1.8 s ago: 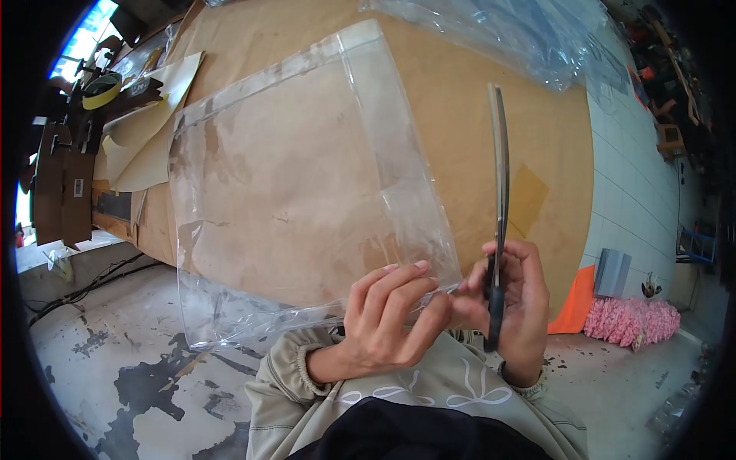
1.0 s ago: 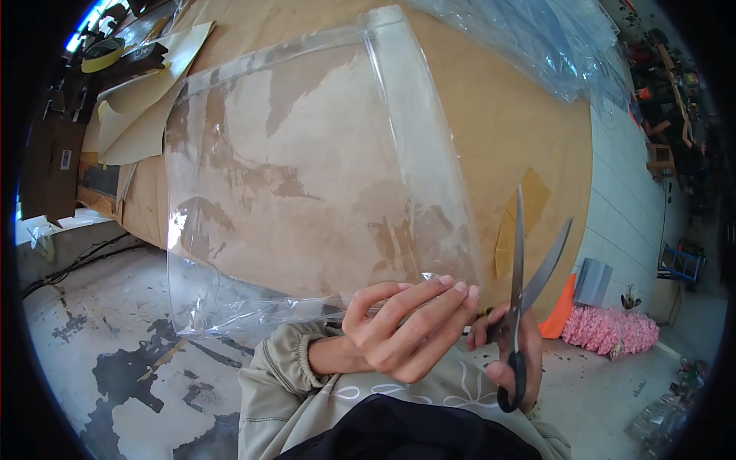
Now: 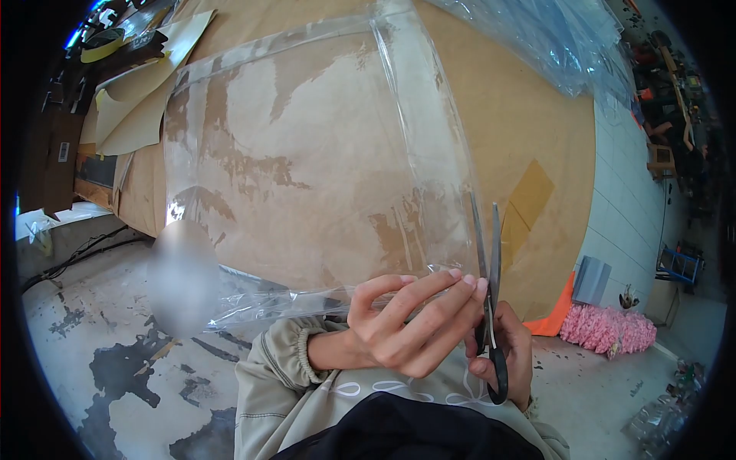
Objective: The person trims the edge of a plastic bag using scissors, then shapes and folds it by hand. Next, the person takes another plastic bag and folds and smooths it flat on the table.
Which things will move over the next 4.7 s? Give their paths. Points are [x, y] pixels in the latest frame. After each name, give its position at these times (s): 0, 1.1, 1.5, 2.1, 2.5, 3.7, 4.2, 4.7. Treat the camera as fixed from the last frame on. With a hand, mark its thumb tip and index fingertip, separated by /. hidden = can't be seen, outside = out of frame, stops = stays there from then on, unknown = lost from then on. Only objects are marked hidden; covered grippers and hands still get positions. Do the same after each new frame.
black-handled scissors: [489, 299] [491, 287] [492, 282] [493, 279] [548, 214] [546, 206] [545, 218] [515, 276]
clear plastic bag: [316, 164] [317, 165] [316, 163] [314, 161] [298, 175] [289, 164] [296, 170] [323, 176]
left hand: [447, 300]/[477, 286] [454, 294]/[478, 282] [467, 293]/[481, 277] [461, 286]/[480, 275] [414, 315]/[445, 293] [414, 301]/[416, 252] [427, 308]/[427, 239] [472, 294]/[476, 233]
right hand: [458, 370]/[471, 322] [453, 359]/[473, 318] [456, 350]/[473, 316] [456, 340]/[474, 312] [535, 274]/[556, 250] [619, 114]/[611, 68] [537, 275]/[561, 236] [494, 326]/[498, 296]

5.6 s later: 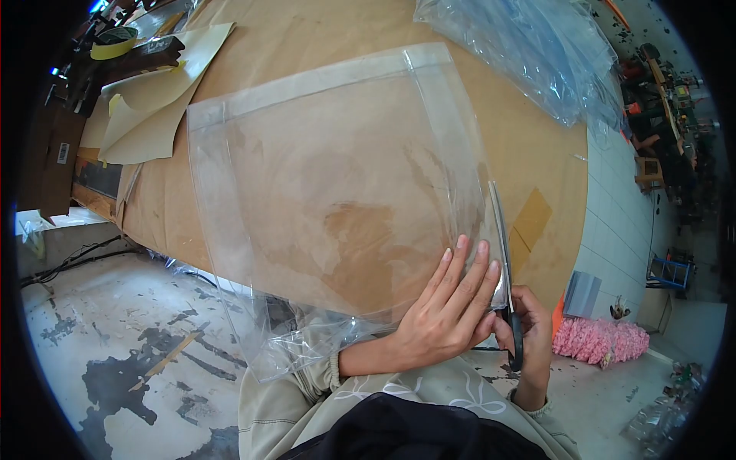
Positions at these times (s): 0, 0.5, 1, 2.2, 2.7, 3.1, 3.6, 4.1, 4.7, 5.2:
black-handled scissors: [506, 271] [505, 269] [507, 269] [508, 256] [519, 230] [519, 227] [519, 228] [528, 245] [519, 202] [519, 200]
left hand: [488, 308]/[492, 261] [487, 307]/[491, 262] [487, 308]/[492, 263] [478, 303]/[492, 263] [493, 303]/[507, 263] [494, 303]/[507, 264] unknown
right hand: [487, 319]/[496, 295] [486, 315]/[495, 295] [489, 317]/[498, 298] [496, 303]/[514, 273] [506, 276]/[515, 253] [504, 271]/[514, 251] [505, 273]/[514, 251] [513, 291]/[525, 268] [505, 244]/[515, 222] [502, 239]/[512, 223]

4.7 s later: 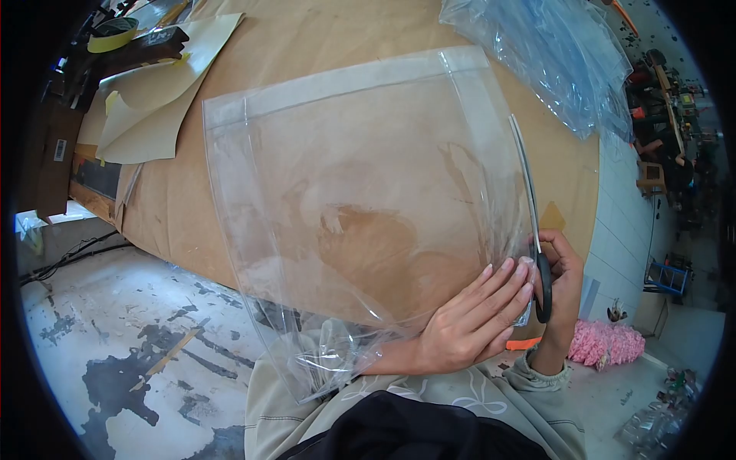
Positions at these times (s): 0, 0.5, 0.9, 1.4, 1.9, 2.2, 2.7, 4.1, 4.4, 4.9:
black-handled scissors: [535, 215] [535, 212] [534, 216] [584, 225] stops
clear plastic bag: [368, 204] [367, 203] [371, 202] [349, 199] [347, 205] [379, 220] [377, 256] [389, 207] [383, 193] [399, 181]
left hand: [507, 322]/[524, 282] [505, 322]/[524, 283] [505, 323]/[524, 284] [464, 345]/[502, 296] [437, 339]/[461, 280] [488, 363]/[510, 288] [302, 322]/[238, 267] [317, 327]/[361, 334] [296, 321]/[326, 317] [299, 309]/[304, 299]
right hand: [520, 257]/[531, 235] [517, 252]/[527, 235] [518, 256]/[529, 238] [573, 267]/[589, 249] [528, 232]/[559, 199] [516, 299]/[525, 268] [529, 301]/[538, 266] [469, 331]/[456, 316] [486, 322]/[470, 308] [479, 299]/[470, 297]

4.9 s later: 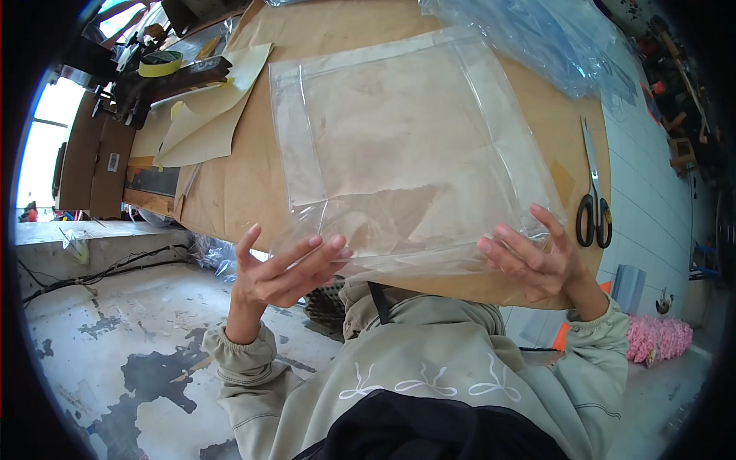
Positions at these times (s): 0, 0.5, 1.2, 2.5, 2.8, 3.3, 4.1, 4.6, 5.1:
clear plastic bag: [408, 149] [424, 172] [433, 157] [434, 159] [435, 159] [434, 158] [431, 161] stops
left hand: [335, 268]/[339, 257] [362, 303]/[269, 280] [351, 273]/[326, 272] [351, 282]/[324, 271] [348, 280]/[304, 267] [343, 272]/[312, 269] [354, 291]/[337, 290] [356, 305]/[323, 299] [373, 280]/[386, 263]
right hand: [496, 250]/[485, 245] [512, 327]/[533, 281] [333, 192]/[313, 162] [332, 190]/[311, 156] [317, 223]/[300, 197] [344, 274]/[318, 282] [318, 226]/[318, 220] [319, 236]/[307, 213] [321, 241]/[304, 213]

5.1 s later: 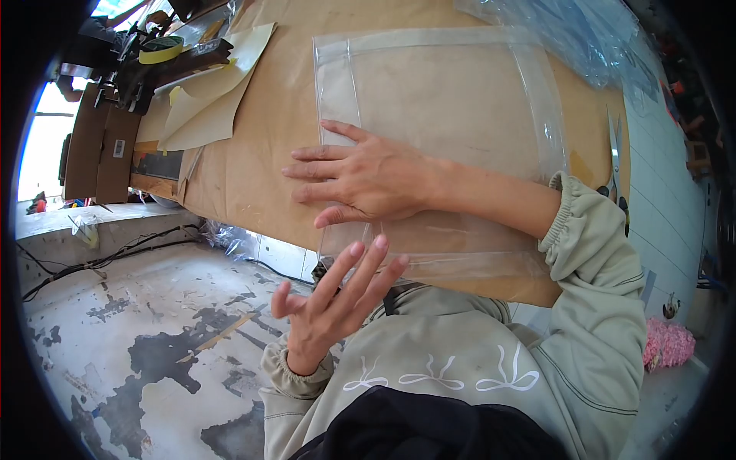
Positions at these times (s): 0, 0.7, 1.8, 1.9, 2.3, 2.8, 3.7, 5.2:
clear plastic bag: [439, 147] [436, 151] [433, 155] [434, 154] [443, 154] [441, 158] [457, 162] [439, 149]
left hand: [374, 269]/[388, 253] [389, 325]/[356, 316] [356, 298]/[355, 297] [351, 300]/[356, 295] [353, 286]/[354, 261] [369, 286]/[379, 281] [350, 273]/[360, 289] [370, 269]/[380, 255]
right hand: [321, 228]/[305, 197] [318, 223]/[306, 193] [314, 238]/[317, 190] [317, 233]/[320, 183] [336, 258]/[323, 223] [389, 302]/[330, 243] [472, 291]/[453, 277] [545, 242]/[539, 219]

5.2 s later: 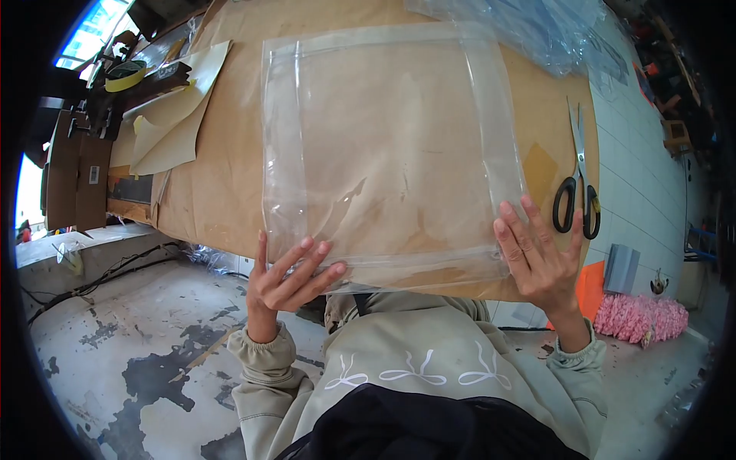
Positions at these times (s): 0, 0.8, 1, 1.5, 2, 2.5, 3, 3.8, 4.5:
clear plastic bag: [391, 155] [409, 154] [410, 154] [414, 157] [407, 160] [405, 158] [363, 148] [315, 125] [313, 114]
left hand: [335, 277]/[341, 264] [351, 279]/[353, 266] [347, 268]/[341, 256] [345, 260]/[343, 254] [345, 270]/[349, 264] [336, 263]/[336, 258] [333, 222]/[291, 161] [312, 218]/[276, 144] [311, 220]/[271, 141]
right hand: [508, 238]/[499, 216] [490, 271]/[476, 236] [488, 280]/[473, 240] [303, 168]/[275, 113] [298, 126]/[279, 67] [289, 93]/[285, 38] [285, 117]/[277, 62] [330, 265]/[283, 184] outside

